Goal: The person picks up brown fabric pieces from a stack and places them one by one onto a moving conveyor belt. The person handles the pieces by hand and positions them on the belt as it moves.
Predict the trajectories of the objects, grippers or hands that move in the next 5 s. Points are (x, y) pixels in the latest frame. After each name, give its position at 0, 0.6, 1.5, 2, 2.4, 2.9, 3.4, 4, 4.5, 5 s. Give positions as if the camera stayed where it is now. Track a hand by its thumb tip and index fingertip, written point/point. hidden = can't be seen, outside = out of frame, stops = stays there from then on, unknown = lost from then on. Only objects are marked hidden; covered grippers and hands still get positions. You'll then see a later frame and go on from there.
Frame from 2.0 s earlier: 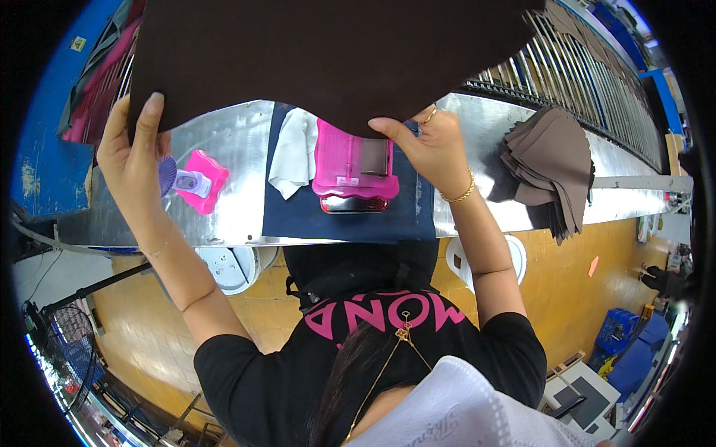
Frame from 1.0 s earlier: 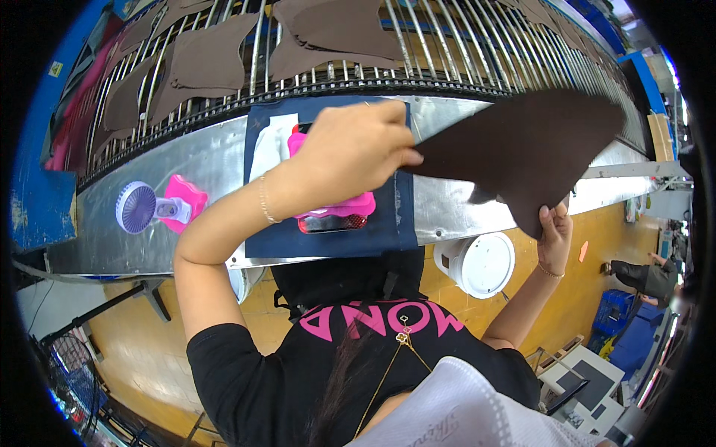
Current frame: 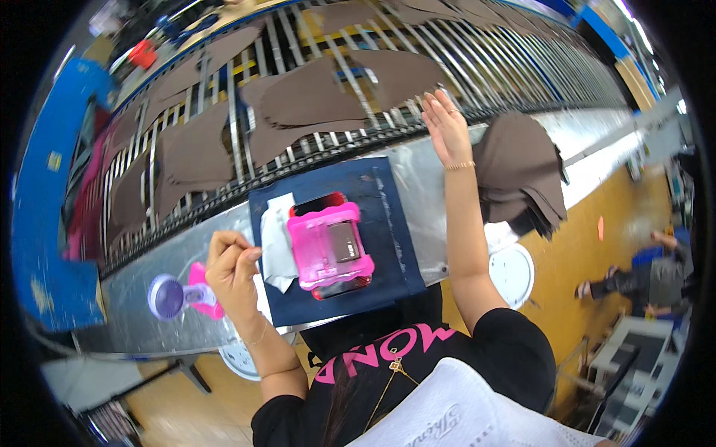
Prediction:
brown fabric piece: (520, 156) (524, 158) (337, 141) (249, 186) (277, 180) (455, 188) (506, 105) (425, 72) (395, 81) (388, 92)
left hand: (257, 246)/(253, 259) (239, 230)/(248, 245) (177, 248)/(250, 209) (170, 268)/(152, 252) (189, 266)/(176, 252) (334, 222)/(331, 211) (346, 239)/(358, 210) (282, 239)/(271, 197) (243, 237)/(224, 218) (237, 231)/(225, 214)
right hand: (437, 103)/(435, 95) (553, 190)/(568, 191) (457, 143)/(462, 125) (339, 213)/(345, 194) (360, 222)/(376, 210) (486, 232)/(489, 233) (573, 171)/(569, 161) (484, 74)/(486, 68) (443, 85)/(442, 79) (494, 105)/(495, 96)

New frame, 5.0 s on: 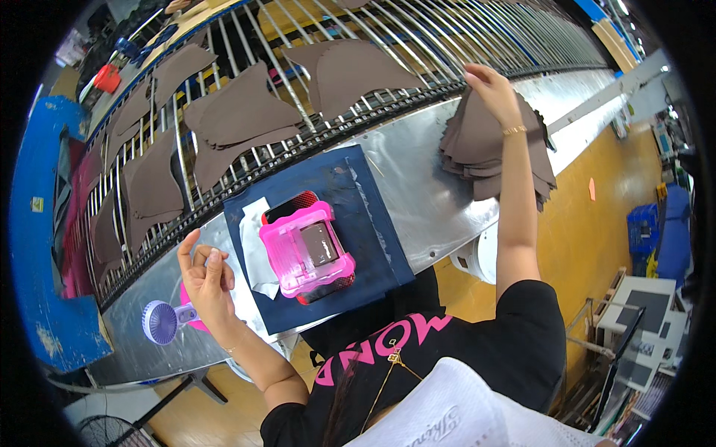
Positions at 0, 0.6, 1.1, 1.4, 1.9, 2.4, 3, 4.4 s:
brown fabric piece: (492, 134) (500, 127) (486, 92) (281, 131) (202, 199) (304, 184) (456, 157) (312, 59)
left hand: (211, 250)/(197, 235) (203, 250)/(222, 268) (205, 232)/(217, 214) (209, 192)/(201, 167) (126, 294)/(122, 284) (216, 252)/(213, 244) (351, 172)/(339, 166) (236, 234)/(213, 220)
right hand: (463, 76)/(463, 67) (531, 155)/(546, 155) (529, 95)/(527, 76) (470, 51)/(450, 21) (297, 226)/(311, 213) (389, 208)/(391, 209) (511, 184)/(513, 188) (335, 68)/(341, 66)

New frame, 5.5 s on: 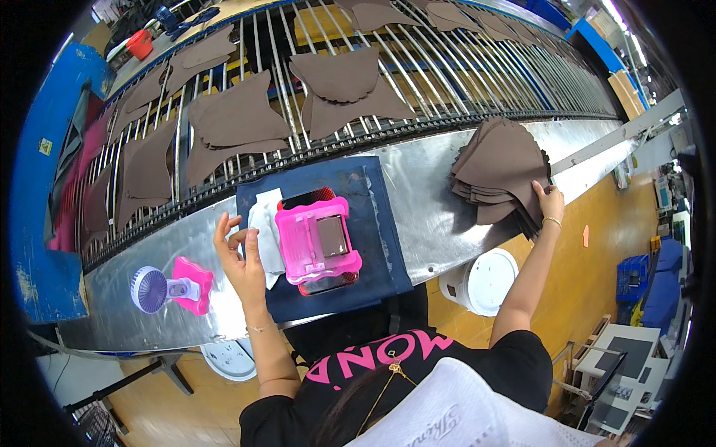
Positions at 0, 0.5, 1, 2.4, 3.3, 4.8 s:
brown fabric piece: (509, 159) (513, 157) (502, 158) (293, 236) (454, 192) (346, 89)
brown fabric piece: hidden hidden hidden (490, 167) hidden (510, 157)
left hand: (253, 231)/(226, 213) (246, 230)/(218, 212) (239, 241)/(213, 222) (204, 254)/(203, 252) (415, 158)/(399, 163) (269, 131)/(270, 123)
right hand: (535, 183)/(552, 188) (560, 182)/(564, 176) (521, 191)/(537, 195) (374, 221)/(360, 211) (545, 183)/(542, 176) (536, 192)/(552, 192)

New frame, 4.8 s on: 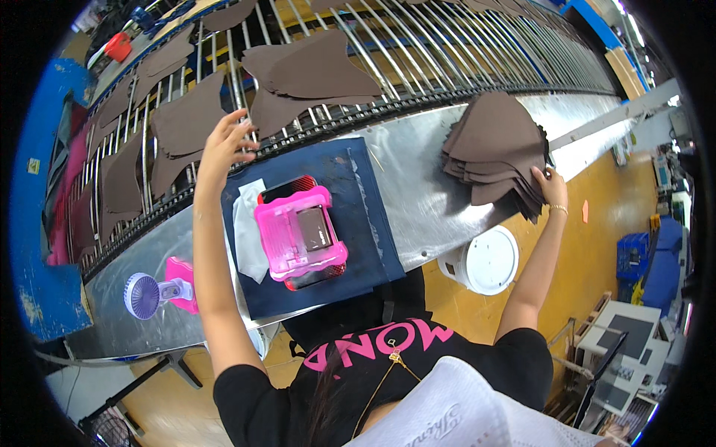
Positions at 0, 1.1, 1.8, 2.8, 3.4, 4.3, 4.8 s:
brown fabric piece: (501, 132) (497, 121) (214, 163) (445, 194) (418, 21) (379, 56) (379, 56)
left hand: (243, 123)/(245, 113) (222, 185)/(224, 171) (121, 259)/(118, 250) (318, 225)/(316, 217) (230, 222)/(219, 197) (203, 218)/(195, 230) (224, 222)/(218, 232)
right hand: (531, 167)/(547, 167) (540, 156)/(545, 151) (308, 210)/(333, 198) (489, 217)/(495, 217) (424, 70)/(429, 54) (531, 155)/(542, 152) (530, 172)/(544, 178)

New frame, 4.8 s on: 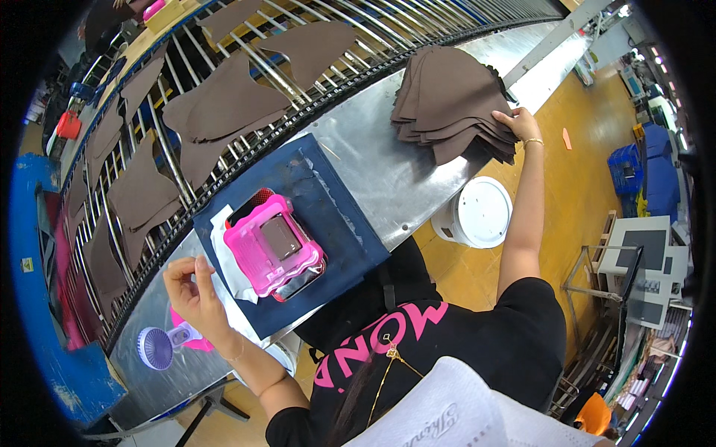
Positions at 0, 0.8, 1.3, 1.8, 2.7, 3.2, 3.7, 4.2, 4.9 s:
brown fabric piece: (456, 89) (225, 145) (170, 214) (338, 207) (309, 46) (299, 65) stops
brown fabric piece: hidden (437, 93) (437, 93) (437, 93) (437, 93) (437, 93) (447, 84) (363, 49) (172, 209)
left hand: (200, 257)/(197, 267) (166, 257)/(166, 244) (138, 328)/(134, 324) (246, 248)/(242, 240) (186, 271)/(178, 265) (189, 275)/(181, 269) (213, 248)/(204, 239) (224, 230)/(210, 214) (128, 320)/(122, 313)
right hand: (494, 115)/(511, 117) (337, 148)/(346, 131) (264, 238)/(267, 223) (411, 186)/(404, 177) (376, 36)/(375, 30) (371, 35)/(376, 23) (495, 112)/(509, 111) (488, 55)/(488, 43) (246, 233)/(236, 202)

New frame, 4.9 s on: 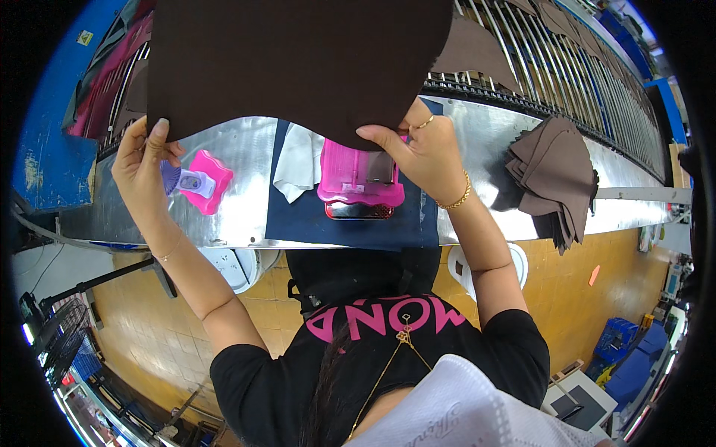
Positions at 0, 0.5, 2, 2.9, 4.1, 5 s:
brown fabric piece: (296, 61) (410, 119) (456, 13) (440, 26) stops
brown fabric piece: (563, 168) (563, 168) (563, 168) (562, 174) (544, 95) (364, 105)
left hand: (165, 123)/(162, 113) (282, 132)/(282, 128) (375, 70)/(384, 28) (327, 114)/(325, 92) (372, 69)/(360, 34) (255, 129)/(253, 119)
right hand: (364, 133)/(378, 102) (450, 180)/(456, 171) (472, 43)/(480, 42) (571, 204)/(581, 212) (584, 139)/(589, 125) (443, 172)/(439, 154)

